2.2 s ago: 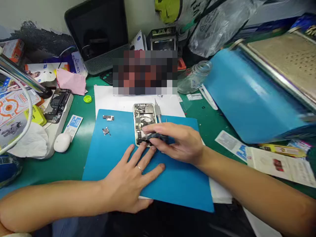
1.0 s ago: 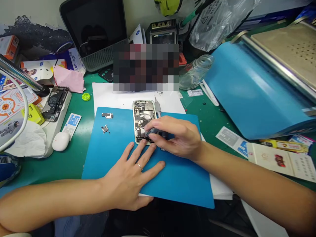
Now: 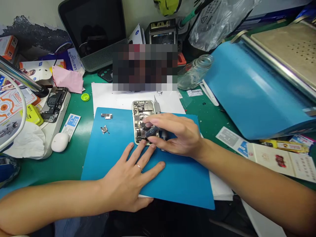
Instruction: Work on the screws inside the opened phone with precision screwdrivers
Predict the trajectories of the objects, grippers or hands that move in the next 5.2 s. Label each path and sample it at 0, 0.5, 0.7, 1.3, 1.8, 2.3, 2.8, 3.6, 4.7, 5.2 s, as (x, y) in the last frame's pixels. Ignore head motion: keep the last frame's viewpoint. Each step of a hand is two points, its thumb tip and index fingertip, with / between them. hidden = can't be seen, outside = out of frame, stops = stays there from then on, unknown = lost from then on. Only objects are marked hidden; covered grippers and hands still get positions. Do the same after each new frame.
dark blue precision screwdriver: (153, 131) (153, 130) (153, 130) (154, 128) (158, 128) (156, 134) (149, 137) (149, 135) (158, 125) (155, 126)
right hand: (148, 136)/(148, 123) (150, 135)/(151, 121) (151, 134)/(152, 120) (153, 133)/(153, 117) (152, 134)/(161, 114) (147, 140)/(153, 128) (142, 143)/(137, 138) (141, 140)/(137, 136) (150, 132)/(156, 114) (149, 133)/(154, 115)

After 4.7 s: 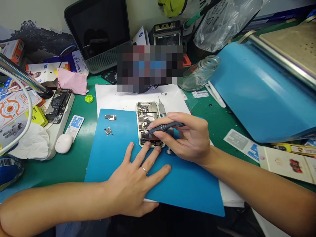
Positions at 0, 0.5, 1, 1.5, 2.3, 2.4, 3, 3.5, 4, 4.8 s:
dark blue precision screwdriver: (164, 127) (161, 128) (160, 130) (158, 132) (165, 126) (164, 126) (153, 131) stops
right hand: (156, 134)/(163, 116) (154, 135)/(160, 116) (154, 135)/(160, 119) (151, 137)/(155, 124) (155, 134)/(173, 112) (155, 133)/(173, 112) (149, 137)/(152, 119) (149, 136)/(150, 121) (149, 136)/(152, 119) (148, 136)/(148, 121)

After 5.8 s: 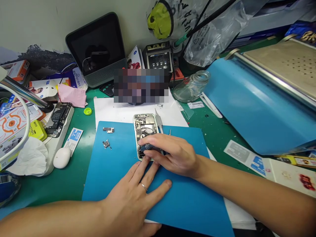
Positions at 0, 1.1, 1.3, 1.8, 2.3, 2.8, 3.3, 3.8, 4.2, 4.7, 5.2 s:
dark blue precision screwdriver: (149, 148) (149, 148) (149, 148) (148, 148) (148, 148) (148, 149) (147, 149) (145, 151) (143, 151) (141, 153) (145, 150)
right hand: (147, 152)/(144, 141) (147, 152)/(145, 139) (146, 152)/(144, 140) (146, 152)/(144, 139) (146, 152)/(148, 140) (147, 153)/(149, 139) (147, 153)/(142, 141) (145, 154)/(139, 145) (142, 153)/(137, 146) (140, 156)/(137, 152) (144, 151)/(139, 143)

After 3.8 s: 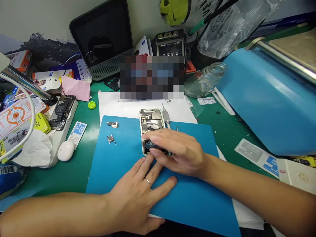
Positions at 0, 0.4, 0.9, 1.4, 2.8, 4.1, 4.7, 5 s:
dark blue precision screwdriver: (153, 145) (150, 146) (148, 148) (153, 144) (156, 139) stops
right hand: (152, 149)/(147, 139) (149, 148)/(145, 140) (146, 152)/(145, 147) (151, 146)/(148, 137) (148, 143)/(154, 127) (149, 145)/(152, 130) (151, 146)/(161, 128) (149, 146)/(155, 128)

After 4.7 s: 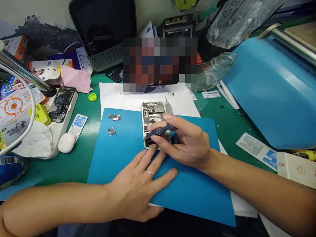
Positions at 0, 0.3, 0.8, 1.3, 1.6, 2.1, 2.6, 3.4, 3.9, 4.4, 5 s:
dark blue precision screwdriver: (159, 132) (158, 132) (159, 134) (158, 136) (158, 135) (158, 134) (159, 133) (163, 134) (159, 142) (156, 138) (156, 138)
right hand: (153, 138)/(167, 117) (151, 138)/(160, 118) (152, 138)/(161, 122) (153, 139)/(161, 124) (152, 139)/(159, 125) (153, 139)/(158, 124) (152, 138)/(157, 120) (156, 140)/(169, 121) (152, 148)/(153, 130) (151, 145)/(150, 124) (150, 144)/(152, 122)

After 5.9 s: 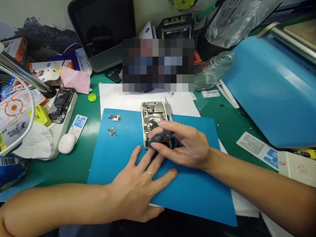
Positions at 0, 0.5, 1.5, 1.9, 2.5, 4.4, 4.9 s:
right hand: (153, 143)/(157, 123) (151, 144)/(152, 123) (155, 145)/(162, 125) (155, 144)/(161, 123) (156, 141)/(168, 123) unknown

